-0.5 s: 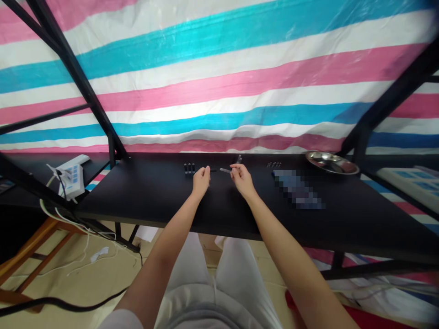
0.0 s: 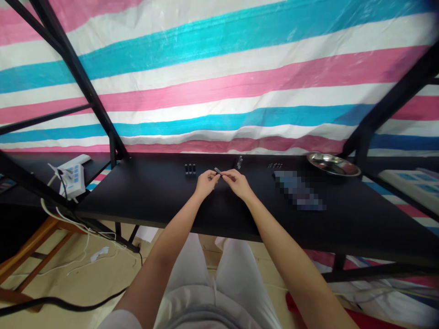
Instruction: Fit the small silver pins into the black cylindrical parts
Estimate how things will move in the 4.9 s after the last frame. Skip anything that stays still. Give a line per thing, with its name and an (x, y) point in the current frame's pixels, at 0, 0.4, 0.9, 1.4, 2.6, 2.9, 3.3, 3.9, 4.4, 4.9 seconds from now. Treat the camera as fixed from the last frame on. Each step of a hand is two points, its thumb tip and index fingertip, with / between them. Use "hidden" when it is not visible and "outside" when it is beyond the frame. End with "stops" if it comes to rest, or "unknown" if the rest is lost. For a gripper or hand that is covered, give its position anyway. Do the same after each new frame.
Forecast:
black cylindrical part: (215, 175) (218, 177) (229, 175) hidden hidden hidden hidden hidden hidden hidden
small silver pin: (218, 171) (221, 173) (231, 170) (237, 165) stops
black cylindrical part: (194, 169) (194, 169) (194, 169) (194, 169) (194, 169) (194, 169) (194, 169) (193, 168) (195, 167) (217, 173)
left hand: (220, 175)/(218, 177) (220, 176)/(218, 177) (215, 175)/(217, 178) (217, 177)/(219, 180) (217, 178)/(218, 180) (217, 178)/(218, 181) (212, 173)/(210, 167) (200, 172)/(193, 161) (200, 172)/(196, 163) (219, 177)/(215, 177)
right hand: (223, 176)/(220, 175) (220, 179)/(219, 178) (227, 175)/(230, 177) (234, 169)/(235, 172) (237, 170)/(238, 170) (237, 170)/(238, 170) (237, 170)/(239, 170) (243, 166)/(246, 173) (234, 171)/(241, 180) (228, 171)/(228, 174)

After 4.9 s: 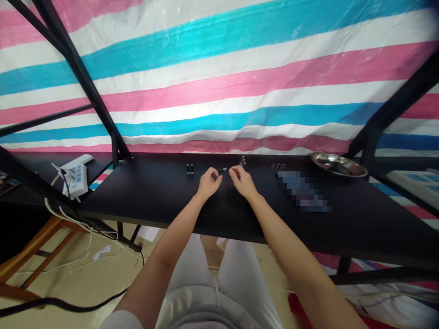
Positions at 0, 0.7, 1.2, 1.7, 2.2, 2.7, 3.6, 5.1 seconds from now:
small silver pin: (225, 170) (233, 175) (232, 174) (225, 172) (223, 174) (226, 180) (227, 180) (240, 169)
right hand: (230, 171)/(230, 174) (236, 172)/(234, 182) (237, 171)/(235, 181) (232, 172)/(230, 173) (223, 180)/(222, 180) (223, 183)/(222, 183) (224, 180)/(225, 183) (236, 173)/(237, 176)

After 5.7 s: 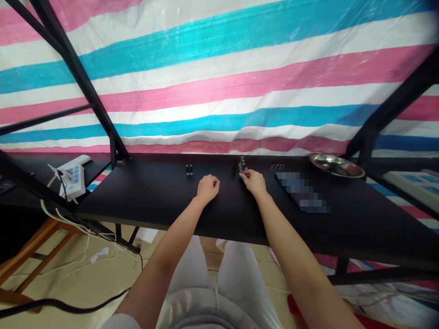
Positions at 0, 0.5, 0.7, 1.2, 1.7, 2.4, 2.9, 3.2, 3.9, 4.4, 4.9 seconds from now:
black cylindrical part: (191, 170) (191, 170) (191, 170) (191, 169) (196, 168) (223, 179) (222, 174) (224, 175) (220, 175) (216, 176) (210, 172)
left hand: (218, 182)/(219, 185) (212, 176)/(209, 166) (202, 173)/(192, 160) (198, 172)/(190, 163) (202, 171)/(201, 169) (229, 180)/(220, 185) (225, 176)/(222, 175) (223, 173)/(222, 178) (217, 169)/(213, 182) (215, 168)/(216, 178) (215, 169)/(213, 171)
right hand: (241, 175)/(241, 176) (239, 175)/(241, 175) (240, 176)/(244, 175) (241, 170)/(243, 180) (239, 171)/(241, 181) (229, 175)/(228, 181) (233, 173)/(232, 183) (233, 173)/(232, 184) (231, 175)/(229, 183) (224, 179)/(223, 177) (225, 183)/(224, 183)

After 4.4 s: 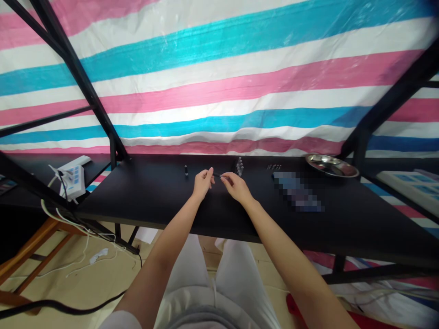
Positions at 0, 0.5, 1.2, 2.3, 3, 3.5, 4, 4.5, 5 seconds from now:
black cylindrical part: (213, 175) (208, 172) (215, 175) (233, 176) hidden hidden hidden hidden hidden
small silver pin: (220, 176) (219, 177) (240, 174) (241, 177) (240, 173) stops
black cylindrical part: (186, 171) (186, 171) (186, 171) (186, 171) (186, 171) (185, 170) (197, 170) (218, 175) (218, 178)
left hand: (213, 168)/(214, 178) (213, 169)/(211, 171) (219, 176)/(216, 176) (234, 179)/(232, 179) (198, 170)/(178, 163) (196, 172)/(180, 167) (200, 165)/(198, 167) (219, 175)/(219, 173) (219, 172)/(218, 173)
right hand: (222, 179)/(221, 177) (223, 183)/(222, 183) (239, 177)/(240, 179) (240, 181)/(243, 181) (235, 178)/(239, 187) (235, 178)/(240, 187) (230, 179)/(238, 189) (226, 178)/(224, 180) (224, 178)/(223, 181)

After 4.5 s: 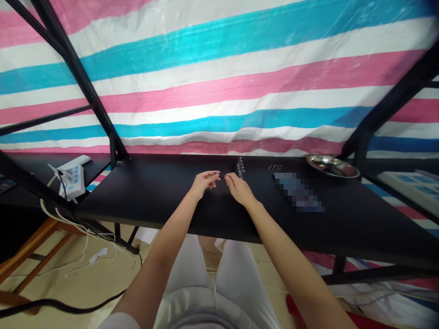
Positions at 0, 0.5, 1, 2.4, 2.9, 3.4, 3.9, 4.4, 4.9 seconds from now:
black cylindrical part: (218, 175) (218, 178) (215, 176) (229, 179) (232, 182) (231, 181) (230, 181) (226, 176) (229, 177)
small silver pin: (224, 177) (224, 179) (221, 178) (242, 183) (241, 184) (241, 185) (241, 184) (238, 183) (237, 183)
left hand: (220, 175)/(220, 173) (219, 172)/(218, 173) (215, 168)/(212, 177) (233, 181)/(231, 179) (235, 185)/(232, 184) (231, 184)/(233, 175) (231, 184)/(233, 180) (229, 175)/(228, 174) (232, 175)/(232, 176)
right hand: (227, 178)/(224, 180) (225, 178)/(223, 181) (221, 179)/(221, 181) (242, 182)/(243, 184) (241, 185)/(243, 184) (241, 185)/(243, 185) (241, 185)/(243, 184) (238, 185)/(237, 185) (236, 186)/(237, 187)

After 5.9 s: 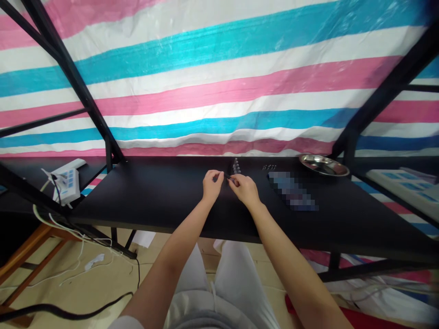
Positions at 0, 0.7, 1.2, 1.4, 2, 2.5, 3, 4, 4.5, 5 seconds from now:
black cylindrical part: hidden hidden hidden hidden hidden hidden hidden hidden (226, 176) (211, 174)
black cylindrical part: (220, 176) (218, 172) (216, 172) (216, 172) (186, 173) stops
left hand: (222, 173)/(223, 175) (222, 173)/(220, 173) (223, 174)/(221, 177) (220, 172)/(218, 174) (188, 176)/(187, 177) (187, 176)/(186, 177) (186, 176)/(185, 177) (217, 183)/(222, 170) (225, 179)/(226, 177) (211, 177)/(209, 176)
right hand: (230, 180)/(229, 180) (223, 175)/(222, 175) (223, 180)/(221, 173) (223, 181)/(221, 171) (231, 176)/(228, 171) (244, 180)/(243, 175) (238, 185)/(238, 183) (236, 184)/(238, 182) (237, 182)/(239, 181) (236, 180)/(237, 180)

